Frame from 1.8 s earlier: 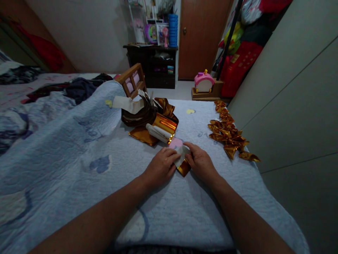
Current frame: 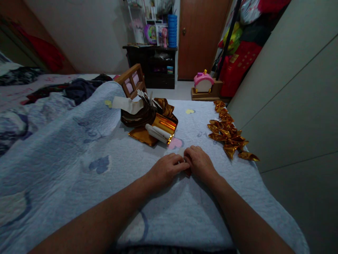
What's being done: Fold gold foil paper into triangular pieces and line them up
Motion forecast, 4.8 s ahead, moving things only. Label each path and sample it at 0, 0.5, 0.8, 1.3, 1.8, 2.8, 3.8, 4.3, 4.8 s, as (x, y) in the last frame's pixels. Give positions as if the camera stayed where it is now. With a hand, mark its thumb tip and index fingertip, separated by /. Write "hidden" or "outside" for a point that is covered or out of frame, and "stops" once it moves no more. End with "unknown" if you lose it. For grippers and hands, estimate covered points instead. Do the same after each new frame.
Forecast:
gold foil paper sheet with white backing: (186, 168) (186, 169) (186, 169) (186, 169) (186, 169) (186, 161) stops
left hand: (184, 169)/(190, 170) (181, 168)/(188, 169) (178, 169)/(186, 170) (179, 168)/(186, 169) (178, 174)/(184, 176) (185, 170)/(185, 171) (184, 172)/(182, 172) (186, 169)/(186, 168) (185, 168)/(183, 171)
right hand: (186, 157)/(184, 159) (185, 157)/(185, 159) (186, 158)/(184, 158) (186, 158)/(185, 159) (186, 158)/(185, 158) (193, 167)/(189, 167) (190, 170)/(188, 170) (191, 167)/(189, 169) (188, 167)/(188, 169)

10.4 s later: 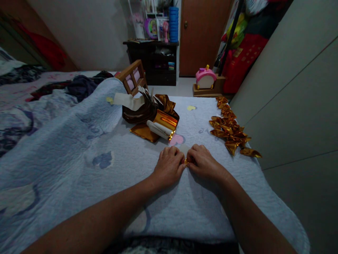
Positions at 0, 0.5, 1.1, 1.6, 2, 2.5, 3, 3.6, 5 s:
right hand: (188, 162)/(189, 163) (186, 163)/(188, 162) (188, 161)/(188, 157) (189, 161)/(189, 156) (189, 161)/(188, 156) (191, 161)/(189, 157) (186, 163)/(189, 156) (193, 160)/(188, 155) (187, 154)/(189, 154)

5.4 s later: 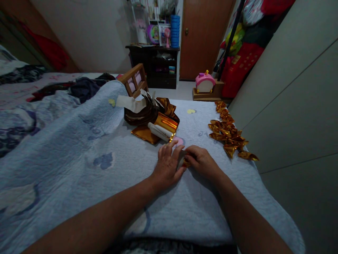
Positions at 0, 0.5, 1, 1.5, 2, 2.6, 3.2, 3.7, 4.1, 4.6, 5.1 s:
gold foil paper sheet with white backing: (183, 159) (181, 158) (183, 166) (180, 161) (181, 162) (184, 164) (184, 164) (184, 164) (183, 163) (182, 165) (179, 164)
left hand: (183, 165)/(184, 147) (183, 165)/(184, 148) (181, 157)/(182, 159) (178, 153)/(178, 145) (178, 154)/(178, 149) (181, 155)/(179, 156) (180, 155)/(179, 158) (179, 156)/(179, 157) (178, 157)/(179, 158) (176, 158)/(180, 160) (176, 159)/(181, 162)
right hand: (187, 157)/(184, 158) (186, 157)/(185, 160) (184, 158)/(184, 161) (186, 165)/(180, 154) (186, 164)/(182, 158) (185, 162)/(185, 161) (185, 161)/(184, 159) (187, 158)/(187, 157) (188, 158)/(185, 156) (186, 159)/(185, 161) (181, 161)/(178, 163)

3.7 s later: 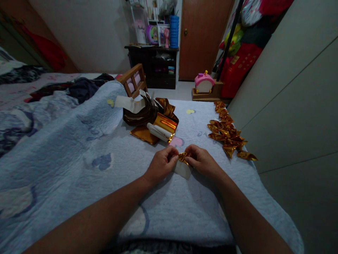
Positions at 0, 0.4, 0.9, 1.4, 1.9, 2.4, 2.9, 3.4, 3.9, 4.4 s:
gold foil paper sheet with white backing: (183, 164) (181, 164) (181, 166) (178, 165) (177, 166) stops
left hand: (178, 157)/(178, 158) (177, 157)/(178, 158) (175, 159)/(179, 160) (175, 160)/(180, 162) (175, 161)/(181, 161) (167, 167)/(179, 164) (169, 169)/(178, 165) (167, 169)/(177, 165) stops
right hand: (186, 159)/(185, 157) (186, 159)/(184, 156) (185, 160)/(184, 161) (180, 162)/(177, 164) (179, 173)/(178, 170) (183, 169)/(178, 169) (181, 171)/(177, 168) (180, 172)/(177, 168) (178, 172)/(176, 167) (180, 169)/(177, 167)

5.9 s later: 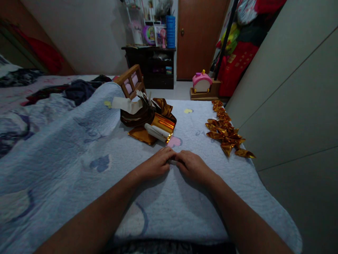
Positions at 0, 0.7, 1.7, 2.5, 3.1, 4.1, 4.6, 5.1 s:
gold foil paper sheet with white backing: (173, 162) (175, 164) (178, 159) (179, 157) stops
left hand: (166, 166)/(177, 164) (167, 165)/(178, 163) (172, 163)/(174, 165) (174, 162)/(176, 163) (176, 163)/(175, 164) (175, 160)/(177, 160) stops
right hand: (179, 163)/(175, 165) (179, 162)/(178, 163) (188, 163)/(181, 164) (187, 159)/(182, 160) (179, 162)/(179, 165) (182, 158)/(182, 161) stops

